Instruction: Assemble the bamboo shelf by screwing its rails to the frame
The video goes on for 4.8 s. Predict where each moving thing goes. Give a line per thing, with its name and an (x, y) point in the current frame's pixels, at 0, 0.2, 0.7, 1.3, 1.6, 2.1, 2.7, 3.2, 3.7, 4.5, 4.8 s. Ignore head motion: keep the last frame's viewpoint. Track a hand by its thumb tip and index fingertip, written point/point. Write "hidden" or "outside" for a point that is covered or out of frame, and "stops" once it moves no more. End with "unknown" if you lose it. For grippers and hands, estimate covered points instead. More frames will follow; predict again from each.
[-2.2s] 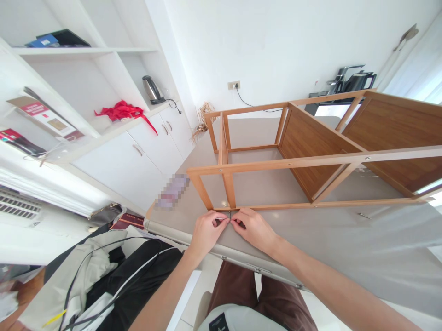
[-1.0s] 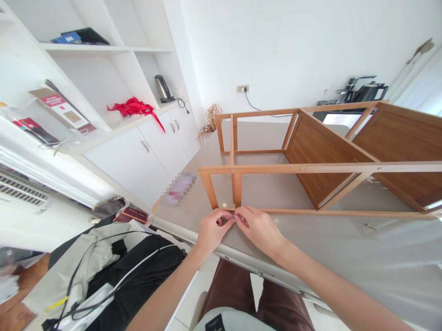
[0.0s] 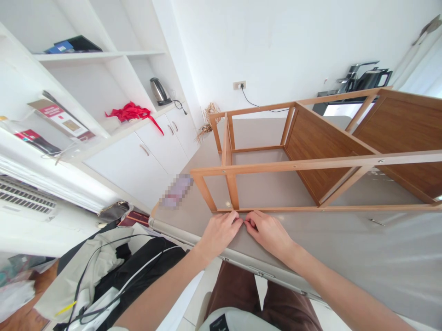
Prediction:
small metal hex key: (242, 221) (242, 220) (240, 223) (236, 222) (235, 224) (228, 221) (230, 220) stops
left hand: (237, 222)/(240, 223) (237, 222)/(238, 224) (237, 224)/(236, 219) (235, 230)/(236, 224) (234, 227)/(237, 229) (230, 221)/(231, 223) stops
right hand: (249, 222)/(248, 225) (248, 222)/(248, 225) (248, 222)/(246, 226) (242, 228)/(242, 232) (241, 230)/(239, 229) (237, 225)/(232, 222) stops

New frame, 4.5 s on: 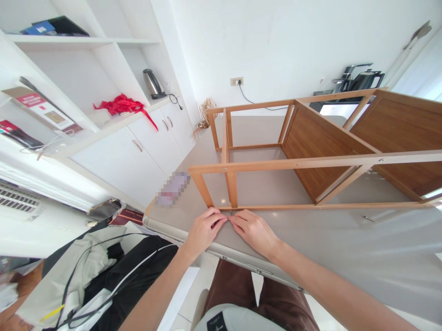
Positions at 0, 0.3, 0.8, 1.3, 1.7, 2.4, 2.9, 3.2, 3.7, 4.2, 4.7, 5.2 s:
small metal hex key: (229, 216) (229, 216) (230, 216) (230, 216) (229, 218) (233, 214) (239, 217) (240, 215) (234, 218) (226, 219) (229, 218) (228, 217)
left hand: (225, 219)/(228, 220) (225, 218)/(227, 220) (224, 218)/(226, 220) (225, 218)/(226, 219) (225, 219)/(226, 219) (232, 218)/(236, 217) (235, 218)/(238, 218) (235, 218)/(238, 217) (232, 223)/(234, 223) (227, 221)/(228, 222) (225, 220)/(228, 220) (224, 219)/(228, 220)
right hand: (234, 223)/(229, 221) (234, 222)/(229, 222) (234, 223)/(228, 222) (235, 223)/(229, 222) (234, 222)/(228, 221) (239, 217)/(232, 215) (245, 218)/(243, 220) (245, 217)/(242, 215) (240, 223)/(236, 220) (236, 223)/(231, 221) (236, 222)/(228, 224) (235, 224)/(226, 221)

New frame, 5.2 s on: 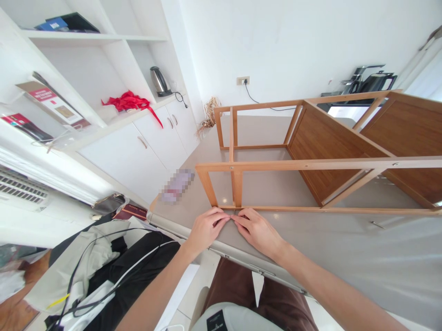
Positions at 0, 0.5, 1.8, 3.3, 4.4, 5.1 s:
small metal hex key: (232, 216) (232, 215) (233, 214) (242, 216) (243, 217) (242, 220)
left hand: (227, 218)/(231, 219) (227, 218)/(232, 218) (231, 217)/(233, 215) (240, 218)/(238, 218) (240, 218)/(239, 218) (240, 222)/(239, 223)
right hand: (239, 223)/(229, 220) (239, 223)/(231, 219) (240, 218)/(230, 209) (247, 220)/(244, 224) stops

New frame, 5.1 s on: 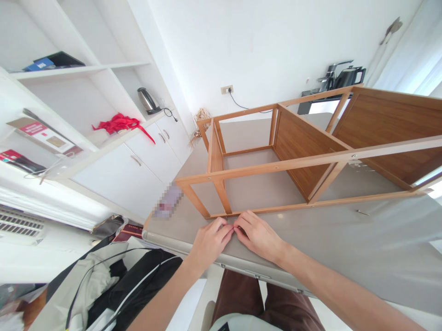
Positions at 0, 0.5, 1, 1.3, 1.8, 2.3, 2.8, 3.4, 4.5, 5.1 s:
small metal hex key: (233, 226) (220, 230) (220, 226) (224, 223) (225, 222) (225, 222) (225, 222) (225, 222) (229, 220) (233, 223)
left hand: (231, 229)/(232, 230) (223, 230)/(222, 231) (222, 227)/(223, 227) (221, 226)/(224, 227) (221, 226)/(225, 227) (222, 225)/(224, 227) (222, 225)/(224, 226) (221, 224)/(223, 223) (227, 224)/(227, 220) (229, 223)/(227, 219)
right hand: (237, 227)/(236, 231) (234, 231)/(229, 225) (233, 233)/(223, 226) (233, 233)/(221, 227) (233, 232)/(223, 227) (233, 232)/(223, 227) (233, 233)/(223, 227) (233, 232)/(223, 226) (238, 224)/(231, 223) (240, 223)/(239, 226)

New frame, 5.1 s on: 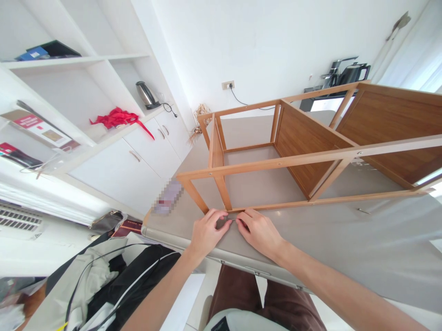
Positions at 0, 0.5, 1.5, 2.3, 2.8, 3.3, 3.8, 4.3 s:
small metal hex key: (233, 220) (234, 219) (234, 220) (218, 223) (223, 225) (226, 220) stops
left hand: (229, 220)/(227, 216) (229, 221)/(230, 221) (232, 221)/(231, 221) (220, 224)/(220, 224) (224, 227)/(226, 227) (222, 224)/(224, 226) stops
right hand: (240, 220)/(239, 223) (239, 220)/(239, 225) (239, 220)/(237, 224) (237, 223)/(233, 222) (232, 227)/(227, 227) (232, 224)/(230, 226) (233, 223)/(232, 226) (233, 223)/(233, 227)

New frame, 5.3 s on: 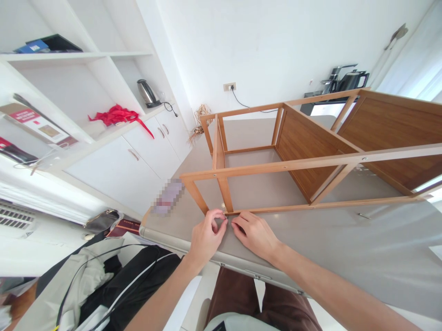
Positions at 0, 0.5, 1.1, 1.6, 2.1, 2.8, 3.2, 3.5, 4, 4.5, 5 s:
small metal hex key: (227, 218) (232, 218) (234, 221) (234, 222) (234, 222) (232, 225) (222, 225) (221, 227) (223, 228) (228, 225) (227, 222)
left hand: (223, 222)/(222, 213) (228, 223)/(232, 223) (229, 224)/(233, 223) (229, 224)/(232, 223) (230, 224)/(233, 223) (233, 227)/(232, 227) (227, 227)/(227, 227) (229, 228)/(226, 229) (228, 229)/(228, 230) (225, 229)/(226, 229) (221, 225)/(224, 227)

